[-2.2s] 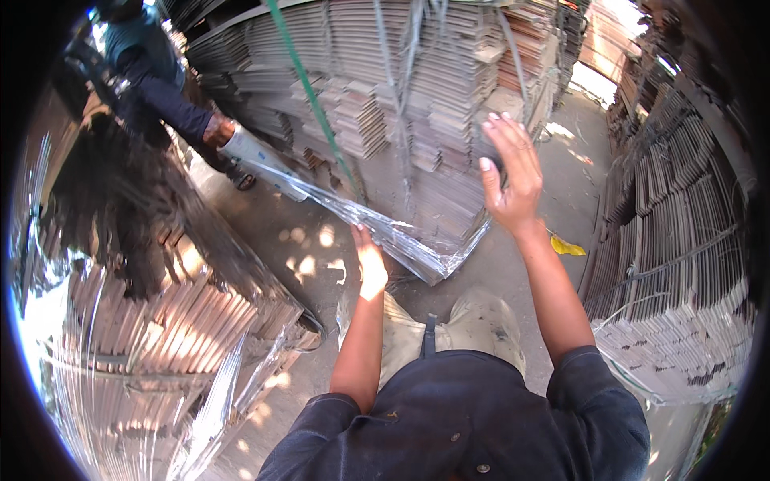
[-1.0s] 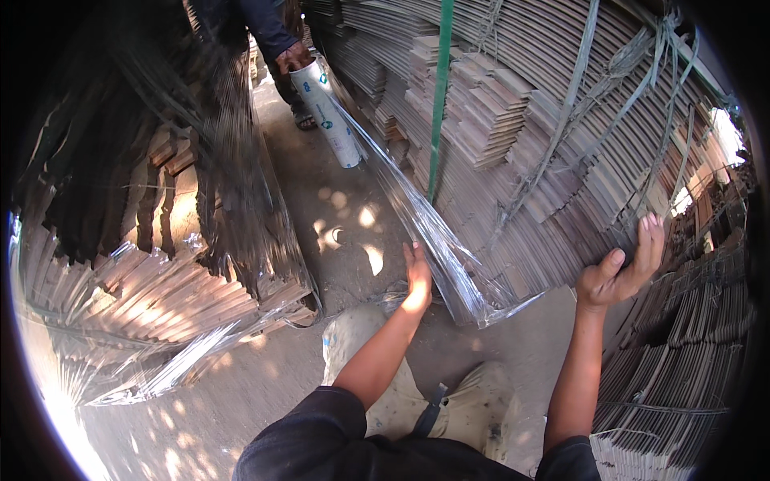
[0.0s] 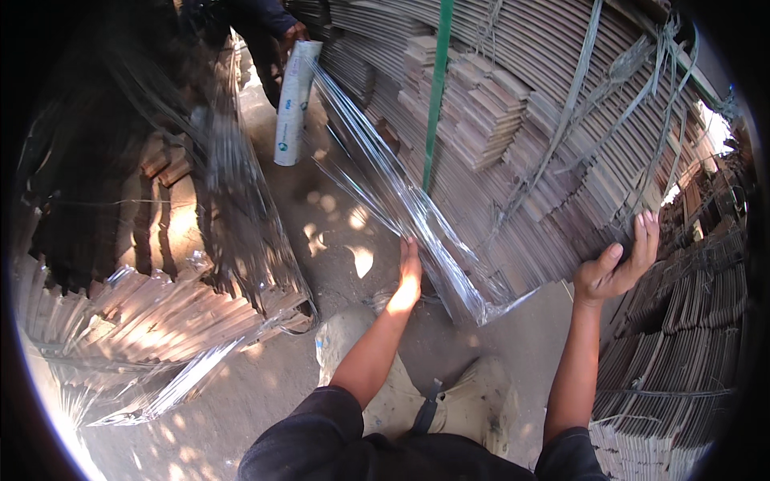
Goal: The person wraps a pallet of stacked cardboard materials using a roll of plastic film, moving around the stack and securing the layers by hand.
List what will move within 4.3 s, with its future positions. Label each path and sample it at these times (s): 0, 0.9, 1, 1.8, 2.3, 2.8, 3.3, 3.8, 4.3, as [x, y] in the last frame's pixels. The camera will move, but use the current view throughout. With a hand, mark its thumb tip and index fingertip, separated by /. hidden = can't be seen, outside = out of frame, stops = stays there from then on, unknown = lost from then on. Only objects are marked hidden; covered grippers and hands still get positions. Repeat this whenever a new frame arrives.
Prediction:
left hand: [406, 237]/[402, 236] [416, 246]/[417, 244] [417, 246]/[416, 243] [424, 235]/[418, 231] stops
right hand: [621, 243]/[642, 214] [582, 262]/[611, 238] [515, 279]/[533, 253] [469, 273]/[470, 273] [460, 278]/[462, 278] [472, 283]/[473, 278] [578, 285]/[578, 275] [645, 242]/[648, 218] [640, 235]/[635, 220]

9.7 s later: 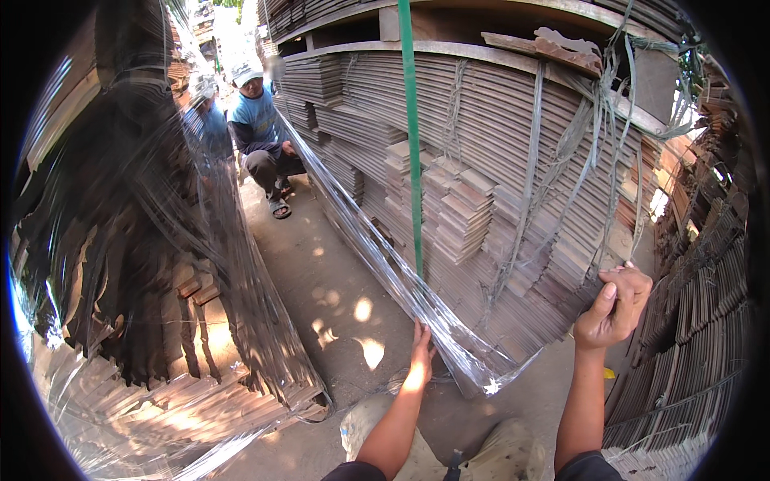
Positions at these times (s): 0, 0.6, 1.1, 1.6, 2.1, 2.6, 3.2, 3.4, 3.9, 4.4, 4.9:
left hand: [426, 326]/[417, 318] [424, 327]/[416, 317] [424, 327]/[415, 317] [426, 327]/[417, 317] [400, 321]/[380, 313] [464, 223]/[421, 200] [476, 222]/[437, 199] [475, 223]/[433, 199] [465, 221]/[431, 204] [448, 217]/[414, 204] [445, 213]/[415, 197]
right hand: [610, 282]/[606, 273] [602, 281]/[600, 275] [602, 280]/[598, 275] [608, 282]/[604, 274] [605, 281]/[603, 275] [597, 281]/[596, 274] [612, 282]/[607, 271] [612, 286]/[607, 275] [603, 284]/[600, 275] [590, 288]/[588, 281] [580, 278]/[587, 276]

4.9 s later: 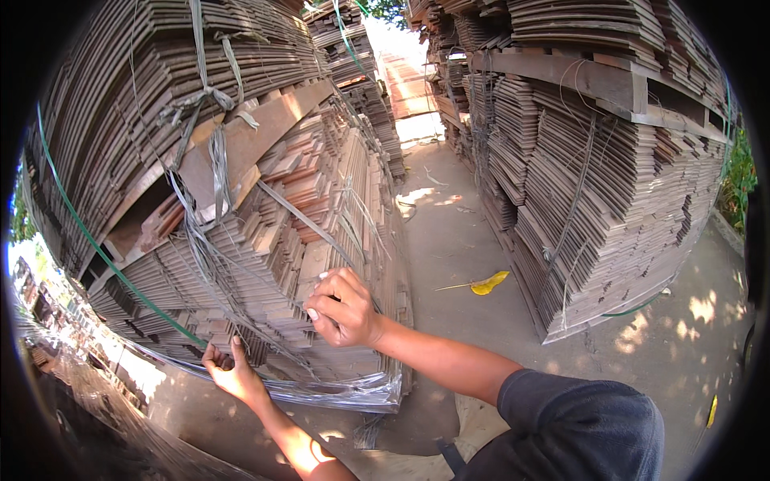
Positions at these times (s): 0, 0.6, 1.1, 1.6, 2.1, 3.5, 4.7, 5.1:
left hand: [233, 338]/[213, 343] [227, 337]/[206, 343] [236, 335]/[215, 342] [242, 334]/[217, 341] [238, 334]/[205, 340] [154, 244]/[133, 249] [169, 243]/[150, 244] [167, 261]/[131, 246]
right hand: [314, 312]/[315, 307] [309, 313]/[311, 308] [302, 185]/[300, 161] [286, 175]/[297, 153] [303, 219]/[295, 186] outside outside unknown

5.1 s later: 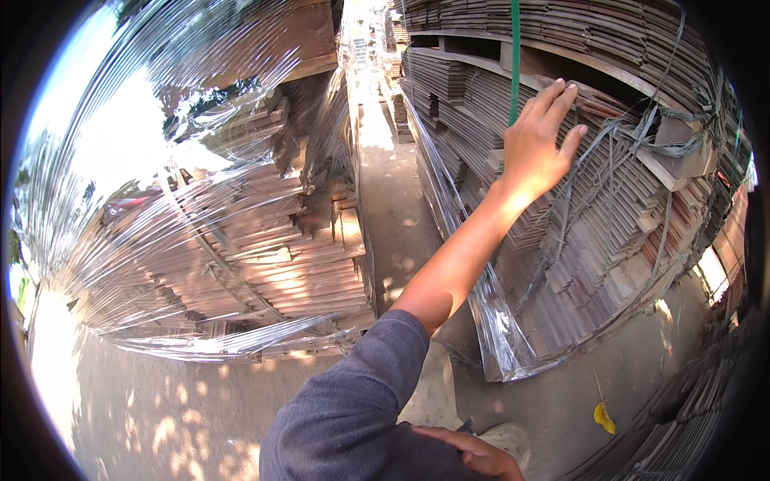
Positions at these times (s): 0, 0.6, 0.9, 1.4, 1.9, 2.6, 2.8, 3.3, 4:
left hand: [582, 132]/[570, 89] [405, 217]/[381, 195] [414, 221]/[373, 194] [412, 253]/[365, 232] [425, 309]/[423, 284] [436, 341]/[434, 335] stops

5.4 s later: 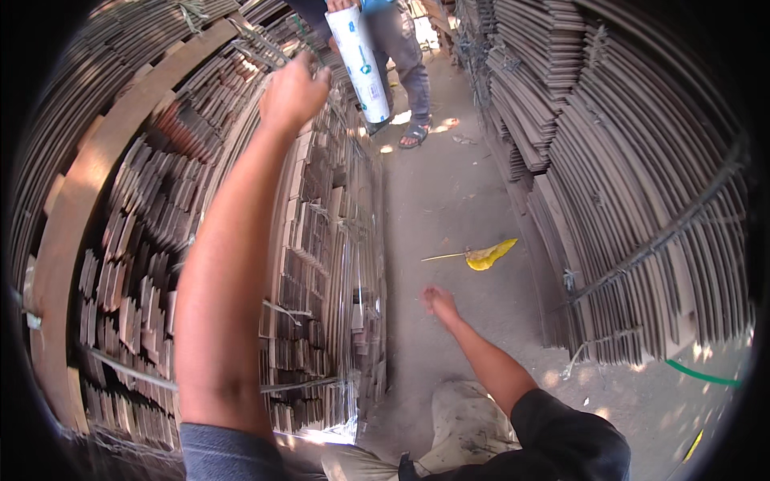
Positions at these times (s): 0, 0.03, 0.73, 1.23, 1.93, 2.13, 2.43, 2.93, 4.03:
roll of clear plastic film: [360, 65] [360, 65] [354, 63] [348, 76] [339, 84] [331, 92] [321, 102] [330, 101] [334, 292]
left hand: [325, 71]/[309, 60] [326, 65]/[309, 53] [341, 24]/[332, 5] [318, 15]/[313, 17] [305, 34]/[300, 30] [291, 42]/[286, 38] [277, 56]/[272, 54] [284, 59]/[279, 52] [257, 172]/[219, 207]
right hand: [425, 292]/[421, 293] [423, 283]/[419, 283] [429, 230]/[436, 217] [462, 292]/[473, 270] [461, 276]/[470, 262] [426, 219]/[433, 212] [372, 141]/[377, 142] [384, 136]/[381, 137] [413, 329]/[408, 326]

